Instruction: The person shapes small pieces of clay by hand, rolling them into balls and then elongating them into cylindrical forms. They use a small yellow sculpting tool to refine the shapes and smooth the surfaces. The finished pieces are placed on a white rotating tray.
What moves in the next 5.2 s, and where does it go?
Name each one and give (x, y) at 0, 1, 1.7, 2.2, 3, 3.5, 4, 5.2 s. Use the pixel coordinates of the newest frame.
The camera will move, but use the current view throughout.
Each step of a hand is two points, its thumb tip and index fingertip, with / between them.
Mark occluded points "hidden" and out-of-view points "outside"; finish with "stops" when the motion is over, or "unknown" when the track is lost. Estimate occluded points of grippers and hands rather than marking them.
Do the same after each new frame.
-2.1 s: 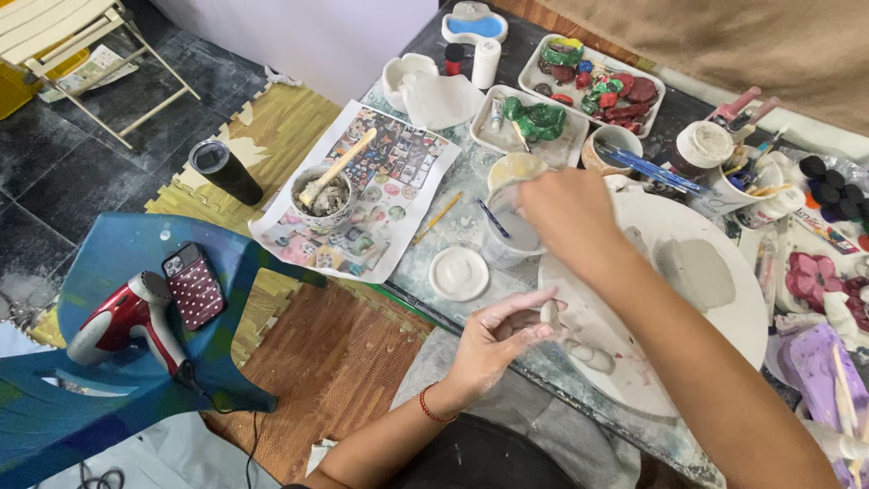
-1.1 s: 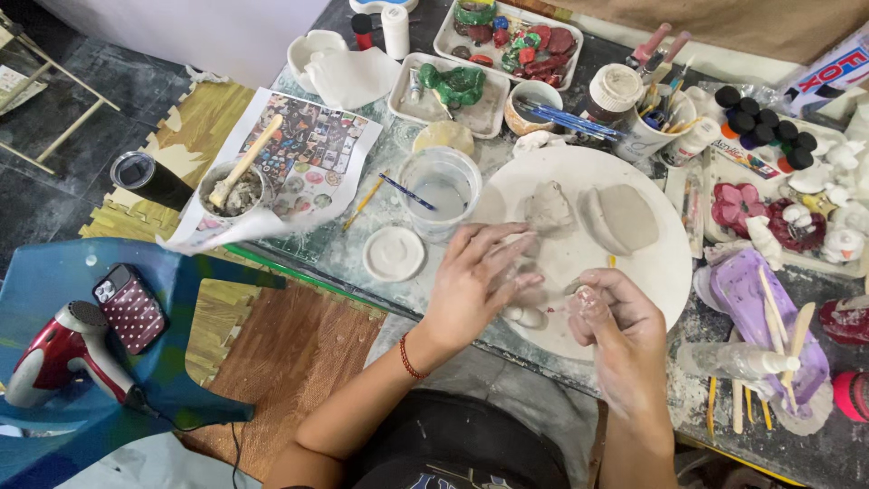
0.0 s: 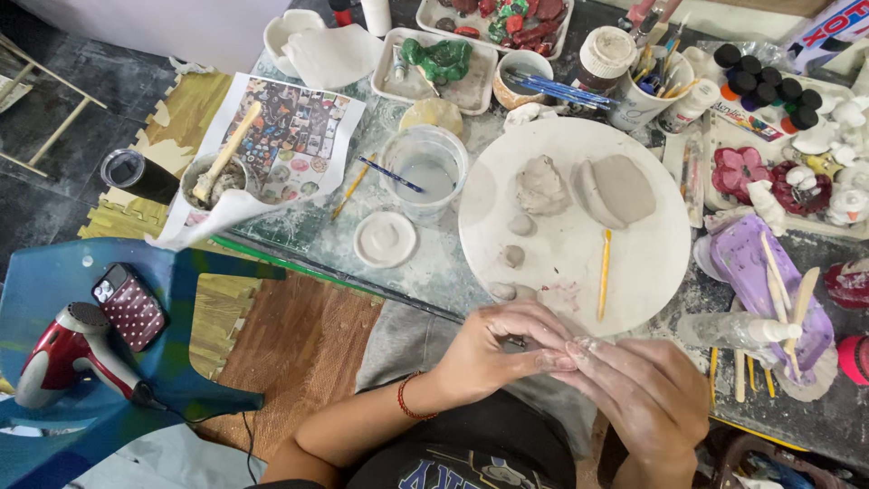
small elongated gray clay piece: hidden hidden hidden hidden (568, 329) (570, 336) (570, 356) (549, 329)
left hand: (560, 365)/(568, 355) (570, 360)/(571, 343) (562, 379)/(578, 365) (563, 393)/(571, 366) (557, 347)/(562, 331) (559, 348)/(565, 334) (557, 366)/(575, 355) (549, 343)/(554, 329)
right hand: (558, 365)/(587, 350) (580, 353)/(596, 341) (572, 385)/(591, 360) (574, 384)/(586, 374) (560, 361)/(581, 329) (585, 343)/(577, 326) (555, 375)/(579, 342) (549, 364)/(568, 329)

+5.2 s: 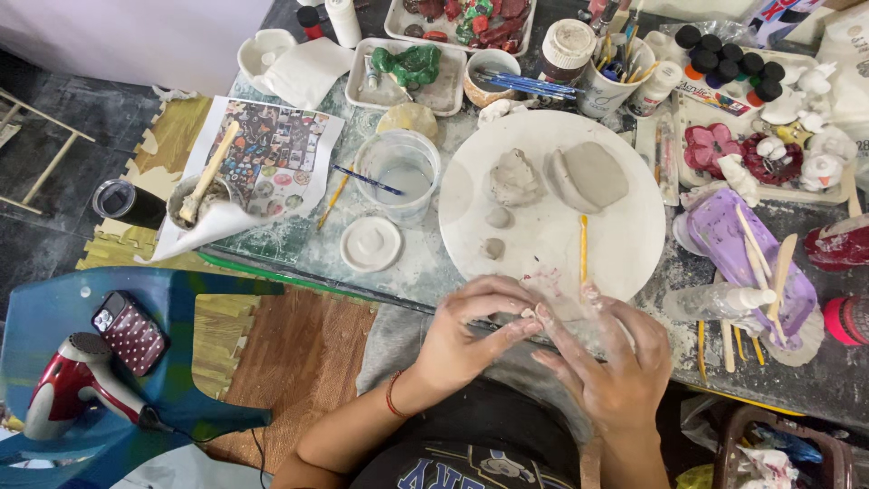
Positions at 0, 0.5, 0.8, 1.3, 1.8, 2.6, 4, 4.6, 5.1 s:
small elongated gray clay piece: (530, 316) (539, 337) (542, 350) (521, 312) (507, 301) hidden hidden (544, 266) (536, 268)
left hand: (530, 331)/(534, 316) (535, 350)/(542, 334) (535, 363)/(554, 339) (524, 328)/(528, 309) (508, 317)/(519, 304) (528, 350)/(543, 343) (530, 357)/(560, 342) (491, 262)/(490, 230) (489, 261)/(495, 236)
right hand: (533, 351)/(548, 315) (534, 356)/(541, 315) (538, 363)/(551, 337) (529, 328)/(540, 312) (535, 342)/(551, 294) (536, 345)/(549, 332) (556, 353)/(579, 334) (554, 279)/(566, 260) (574, 276)/(598, 265)

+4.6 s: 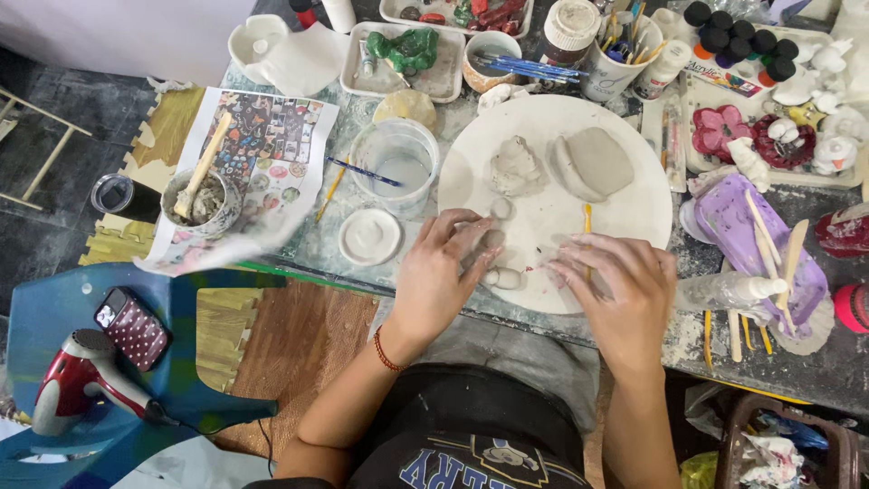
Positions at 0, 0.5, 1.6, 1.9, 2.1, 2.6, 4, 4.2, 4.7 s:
small rounded gray clay lump: (494, 239) (493, 238) (508, 288) (509, 310) (515, 313) (523, 330) (535, 351) stops
yellow sculpting tool: (588, 232) (588, 232) (605, 289) (574, 292) (594, 302) (632, 334) (607, 314) (629, 310) (651, 315)
left hand: (492, 253)/(490, 219) (490, 251)/(495, 226) (499, 307)/(509, 266) (491, 319)/(505, 272) (498, 317)/(521, 289) (502, 331)/(528, 307) (513, 344)/(542, 328) stops
right hand: (556, 268)/(569, 249) (577, 265)/(602, 253) (624, 284)/(610, 277) (589, 292)/(573, 286) (598, 302)/(590, 298) (617, 335)/(633, 319) (593, 320)/(608, 305) (601, 320)/(617, 303) (622, 334)/(631, 312)

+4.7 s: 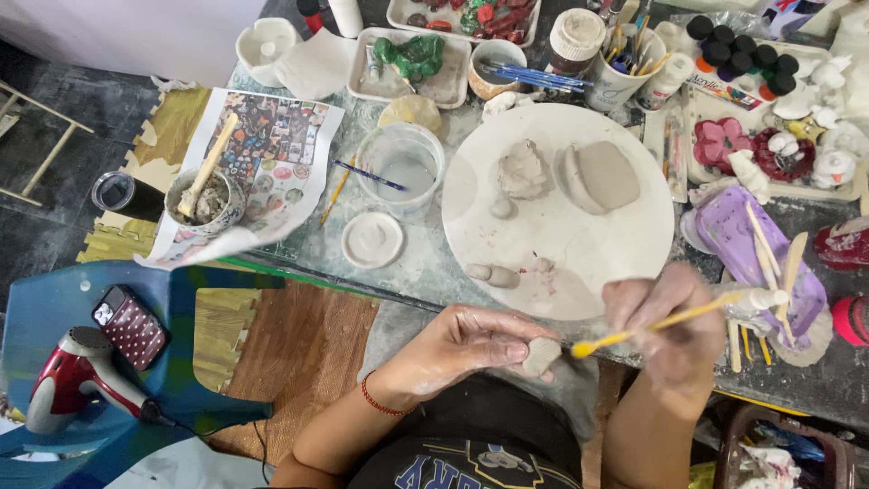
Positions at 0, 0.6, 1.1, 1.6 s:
small rounded gray clay lump: (540, 356) (538, 355) (498, 285) (523, 302)
yellow sculpting tool: (657, 325) (628, 330) (593, 255) (583, 249)
left hand: (521, 350)/(550, 334) (520, 351)/(547, 335) (483, 300)/(494, 269) (506, 309)/(527, 285)
right hand: (627, 342)/(636, 320) (610, 338)/(622, 320) (584, 283)/(592, 253) (556, 292)/(574, 271)

